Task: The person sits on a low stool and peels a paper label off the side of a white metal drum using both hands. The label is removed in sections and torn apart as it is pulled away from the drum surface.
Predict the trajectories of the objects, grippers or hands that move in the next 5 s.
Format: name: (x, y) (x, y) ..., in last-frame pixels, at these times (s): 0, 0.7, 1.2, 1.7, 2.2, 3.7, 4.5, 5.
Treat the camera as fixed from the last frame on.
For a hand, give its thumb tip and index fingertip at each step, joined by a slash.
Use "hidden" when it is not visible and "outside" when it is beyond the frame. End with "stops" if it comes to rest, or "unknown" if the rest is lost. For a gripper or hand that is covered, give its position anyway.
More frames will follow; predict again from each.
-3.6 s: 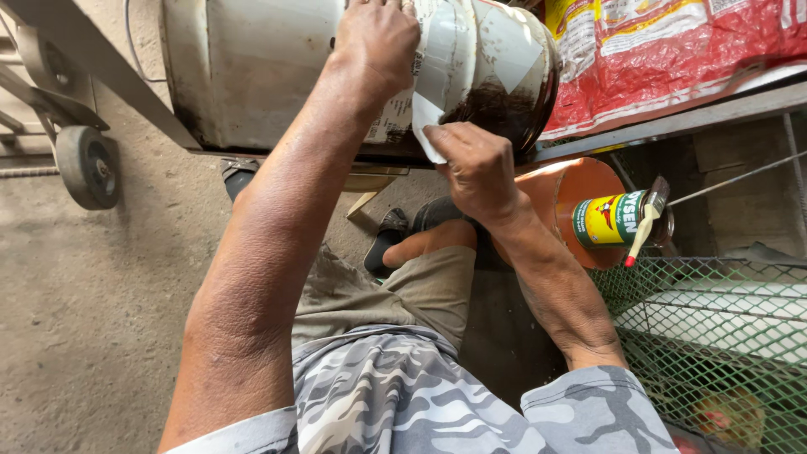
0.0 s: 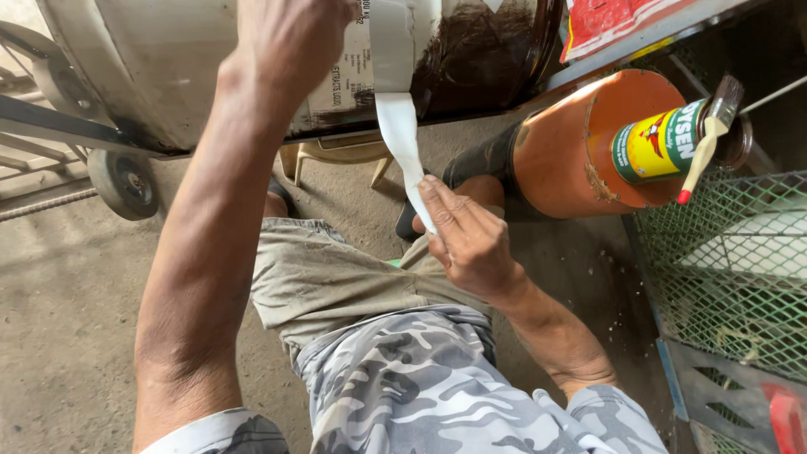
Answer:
long white paper label strip: (406, 154) (418, 153) (418, 160) (411, 162) (405, 175) (396, 195) (376, 193) (279, 187)
left hand: (350, 41)/(370, 15) (400, 148)/(405, 125) (393, 157)/(402, 135) (389, 165)/(400, 141) (386, 179)/(396, 154) (376, 210)/(390, 185) (378, 204)/(370, 173) (324, 159)/(328, 135)
right hand: (431, 221)/(425, 180) (452, 194)/(439, 151) (453, 81)/(415, 40) (418, 60)/(391, 28) (418, 59)/(388, 31) (421, 63)/(387, 35) (418, 64)/(389, 36) (415, 62)/(385, 29)

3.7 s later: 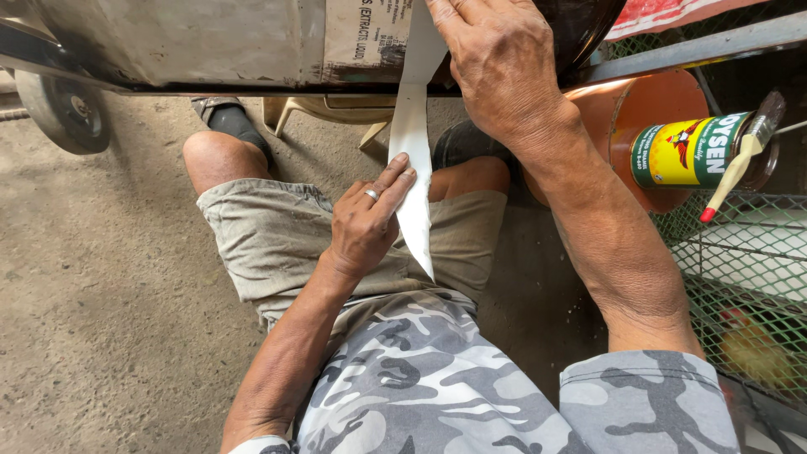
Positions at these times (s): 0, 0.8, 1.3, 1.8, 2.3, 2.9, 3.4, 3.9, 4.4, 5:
long white paper label strip: (414, 183) (400, 182) (293, 169) (359, 199) (361, 175) (399, 189) (396, 176) (395, 160) (391, 178) (383, 161)
left hand: (389, 197)/(410, 172) (397, 194)/(394, 159) (345, 139)/(354, 111) (354, 183)/(366, 151) (366, 193)/(376, 199) (379, 182)/(384, 170) (378, 180)/(374, 172) (394, 180)/(372, 177) (365, 187)/(376, 160) (381, 168)/(378, 163)
right hand: (468, 31)/outside (467, 32)/outside (465, 30)/outside (459, 17)/outside (424, 112)/(395, 76) (406, 195)/(397, 188) (424, 182)/(416, 167) (424, 115)/(423, 99) (424, 102)/(424, 106) (418, 103)/(422, 100)

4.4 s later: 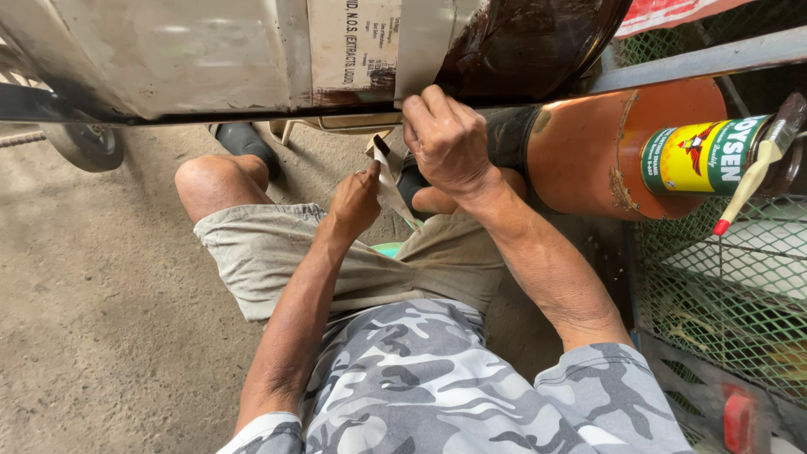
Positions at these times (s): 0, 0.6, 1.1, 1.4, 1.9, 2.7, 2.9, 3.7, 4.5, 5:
long white paper label strip: (388, 183) (379, 166) hidden hidden hidden (326, 159) stops
small brown-stained label scrap: (400, 105) hidden hidden hidden (423, 99) (423, 155) (431, 159) (417, 163) (428, 165) (406, 157)
left hand: (364, 192)/(374, 164) (378, 173)/(376, 168) (352, 135)/(354, 115) (395, 40)/outside (392, 49)/outside (403, 153)/(408, 131) (416, 170)/(429, 147) (405, 166)/(398, 152) (416, 157)/(414, 149) (401, 174)/(398, 169)
right hand: (415, 110)/(414, 114) (408, 110)/(412, 109) (417, 112)/(417, 104) (403, 103)/(412, 95) (439, 105)/(438, 103) (447, 152)/(439, 147) (444, 161)/(437, 156) (432, 175)/(419, 155) (437, 170)/(426, 150) (473, 52)/(465, 14)

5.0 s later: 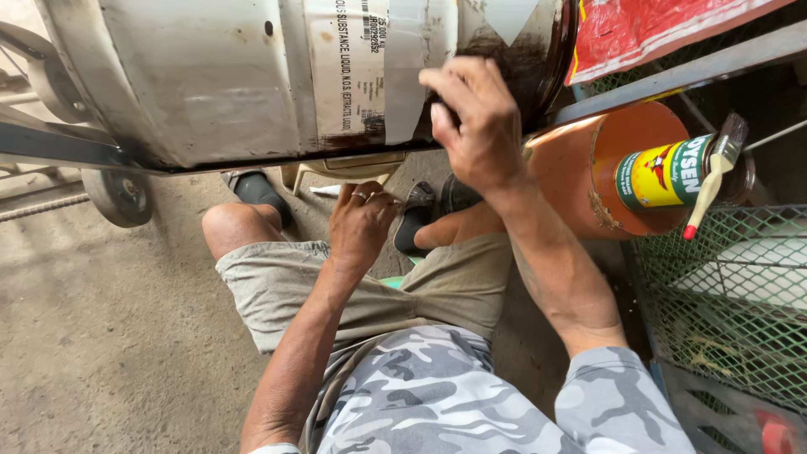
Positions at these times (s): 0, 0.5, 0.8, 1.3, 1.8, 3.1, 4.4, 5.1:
small brown-stained label scrap: (397, 192) (383, 187) (375, 185) (381, 136) (390, 54) (398, 14) (414, 23) outside
left hand: (395, 208)/(392, 203) (392, 206)/(387, 202) (389, 207)/(389, 186) (400, 201)/(392, 200) (375, 87)/(379, 62) (339, 35)/(371, 21) (326, 25)/(395, 27) (392, 6)/outside
right hand: (440, 105)/(429, 78) (408, 52)/(389, 16) (392, 64)/(378, 33) (419, 37)/outside outside outside (434, 3)/(433, 5) outside

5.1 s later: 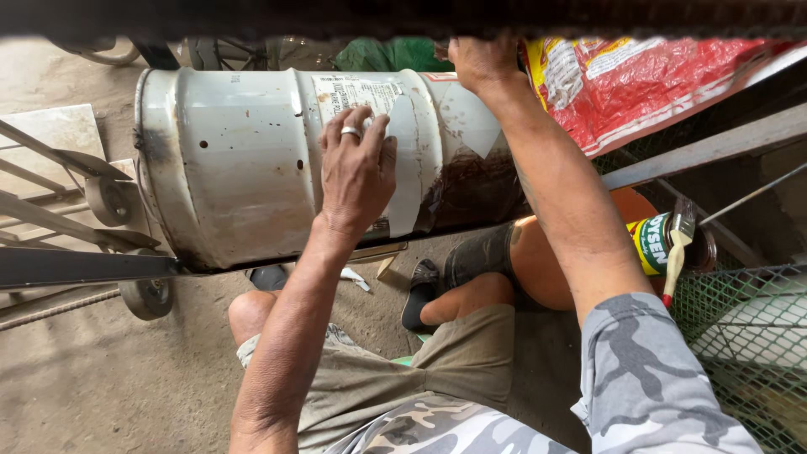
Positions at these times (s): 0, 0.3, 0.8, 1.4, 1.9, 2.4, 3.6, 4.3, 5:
small brown-stained label scrap: (441, 50) (454, 40) (439, 36) (442, 42) (421, 2) (415, 2) hidden hidden hidden
left hand: (389, 139)/(382, 116) (388, 143)/(381, 122) (406, 167)/(390, 128) (397, 144)/(386, 119) (396, 140)/(385, 120) (396, 140)/(384, 121) (385, 49)/(387, 36) (400, 40)/(393, 33) (383, 46)/(378, 33)
right hand: (446, 40)/(455, 25) (466, 28)/(471, 31) (457, 27)/(453, 27) (446, 26)/(457, 32) (455, 54)/(437, 4) (449, 41)/(448, 34) (479, 4)/outside (466, 1)/outside (479, 7)/outside

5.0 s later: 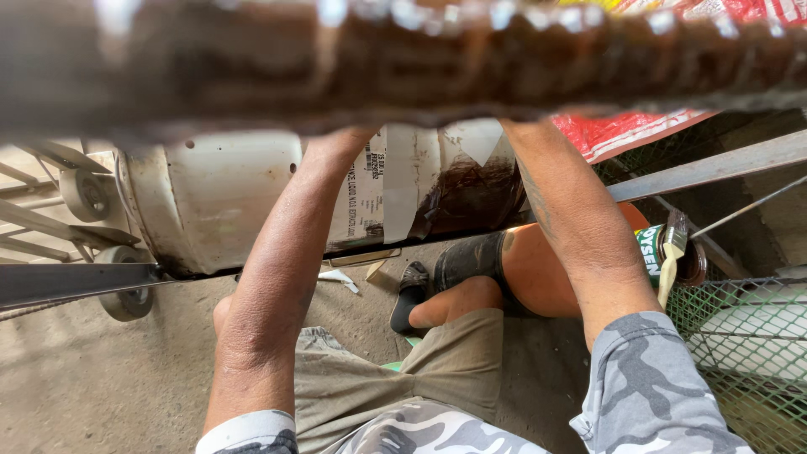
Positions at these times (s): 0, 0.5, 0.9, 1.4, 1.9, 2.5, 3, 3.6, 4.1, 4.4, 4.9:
small brown-stained label scrap: hidden hidden hidden (408, 74) (408, 249) (394, 247) (395, 259) (396, 265) (394, 265) stops
left hand: (385, 68)/(380, 55) (398, 71)/(394, 53) (390, 66)/(396, 67) (393, 65)/(393, 78) (393, 255)/(394, 247) (380, 262)/(379, 250) (379, 273)/(383, 252) (387, 280)/(389, 261) (384, 280)/(384, 270) (381, 279)/(380, 268) (377, 278)/(377, 270)
right hand: (482, 34)/(476, 18) (470, 29)/(463, 14) (464, 33)/(456, 17) (452, 32)/(443, 16) (418, 77)/(409, 69) (461, 246)/(447, 221) (419, 300)/(408, 261) (412, 312)/(406, 271) (410, 308)/(403, 268) (407, 304)/(400, 262) (409, 297)/(402, 259)

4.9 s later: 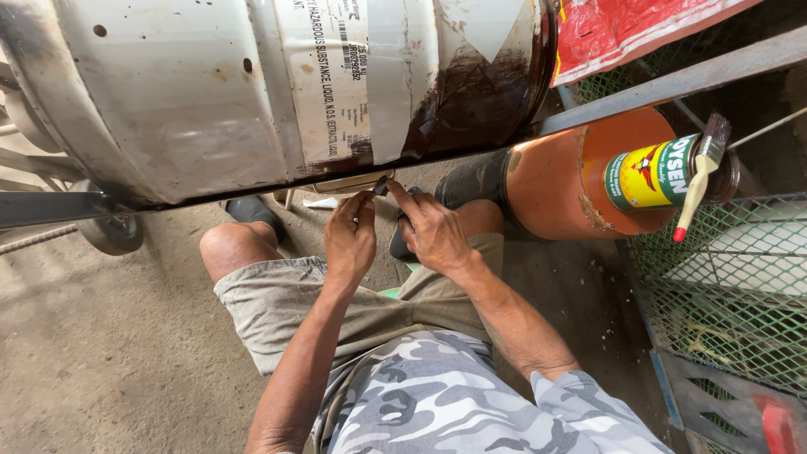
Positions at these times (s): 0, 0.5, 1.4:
left hand: (367, 201)/(368, 192) (365, 204)/(367, 194) (337, 224)/(325, 208)
right hand: (406, 222)/(395, 178) (403, 220)/(392, 178) (419, 203)/(409, 179)

